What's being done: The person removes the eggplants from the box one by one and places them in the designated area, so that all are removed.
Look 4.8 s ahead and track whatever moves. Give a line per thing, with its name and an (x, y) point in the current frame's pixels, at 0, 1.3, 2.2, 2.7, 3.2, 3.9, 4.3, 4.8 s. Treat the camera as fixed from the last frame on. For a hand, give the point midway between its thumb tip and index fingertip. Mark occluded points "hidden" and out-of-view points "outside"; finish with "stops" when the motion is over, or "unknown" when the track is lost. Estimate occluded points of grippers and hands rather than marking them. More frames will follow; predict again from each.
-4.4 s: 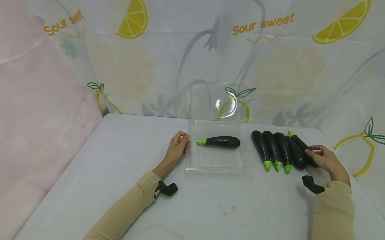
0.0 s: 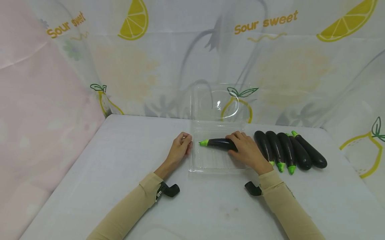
dark purple eggplant with green stem: (222, 143) (230, 133) (250, 125) (261, 122) (274, 120) (287, 120) (297, 121) (306, 123)
right hand: (225, 144) (233, 135) (254, 129) (265, 125) (277, 124) (293, 124) (302, 124) (312, 127)

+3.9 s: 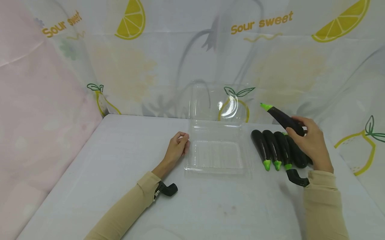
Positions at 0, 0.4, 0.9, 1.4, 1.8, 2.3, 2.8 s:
dark purple eggplant with green stem: (283, 119) (293, 120) (302, 122) (312, 128) (316, 135) (316, 143) (312, 145)
right hand: (289, 123) (298, 123) (307, 126) (317, 132) (323, 139) (324, 146) (322, 150)

